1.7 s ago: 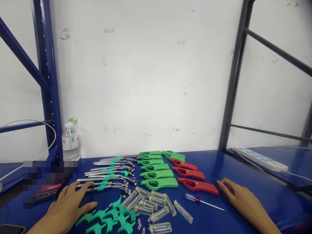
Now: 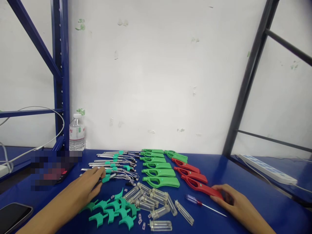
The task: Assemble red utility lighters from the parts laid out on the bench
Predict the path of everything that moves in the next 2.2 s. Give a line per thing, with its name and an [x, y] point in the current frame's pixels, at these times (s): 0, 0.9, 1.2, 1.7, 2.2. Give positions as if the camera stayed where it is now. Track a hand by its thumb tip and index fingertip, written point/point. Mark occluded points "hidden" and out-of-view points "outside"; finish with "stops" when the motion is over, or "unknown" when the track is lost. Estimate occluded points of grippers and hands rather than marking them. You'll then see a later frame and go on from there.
red lighter shell cover half: [201, 188] [203, 190] [204, 191] [224, 183] [195, 170]
right hand: [212, 194]/[210, 191] [213, 194]/[210, 190] [213, 194]/[210, 189] [228, 184]/[232, 190] [215, 192]/[213, 188]

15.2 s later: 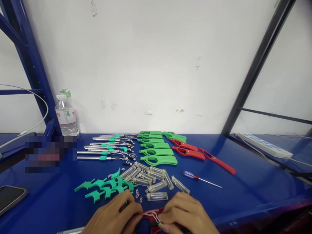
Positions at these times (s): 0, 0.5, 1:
metal nozzle tube with green collar and wires: [78, 231] [110, 226] [112, 226]

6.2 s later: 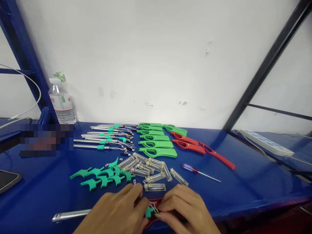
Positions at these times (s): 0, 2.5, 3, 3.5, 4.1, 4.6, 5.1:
red lighter shell base half: [155, 209] [156, 206] [155, 204] [156, 204] [162, 204] [161, 207] [161, 207]
metal nozzle tube with green collar and wires: [85, 213] [86, 211] [86, 208] [89, 209] [77, 213] [122, 205] [122, 205]
right hand: [158, 213]/[162, 214] [159, 207]/[161, 210] [160, 207]/[159, 210] [160, 203]/[158, 210] [174, 194]/[171, 203] [165, 184]/[158, 187] [156, 188]/[153, 186]

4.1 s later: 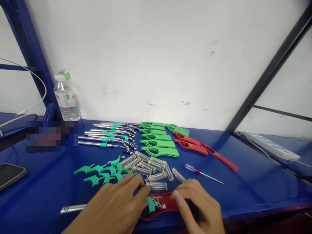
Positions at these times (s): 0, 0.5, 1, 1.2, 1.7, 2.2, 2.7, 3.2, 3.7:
metal nozzle tube with green collar and wires: [82, 207] [126, 202] stops
clear plastic fuel tank: [157, 186] [157, 186] [156, 185] [157, 186] [165, 170] [158, 177] [157, 178] [155, 181] [156, 188]
small metal valve lever: hidden [141, 188] hidden hidden hidden [146, 172] [148, 176] [149, 180] [149, 190]
left hand: [127, 201]/[148, 195] [123, 180]/[132, 187] [131, 180]/[136, 188] [132, 179]/[136, 189] [134, 171]/[146, 179] [141, 170]/[146, 178] [146, 172]/[151, 177] [148, 175]/[142, 185] [157, 178]/[134, 200]
right hand: [176, 193]/[173, 203] [167, 183]/[160, 186] [157, 187]/[155, 185] [156, 187]/[154, 185] [165, 165]/[161, 166] [158, 178]/[153, 176] [161, 179]/[153, 175] [163, 178]/[151, 175] [171, 184]/[151, 179]

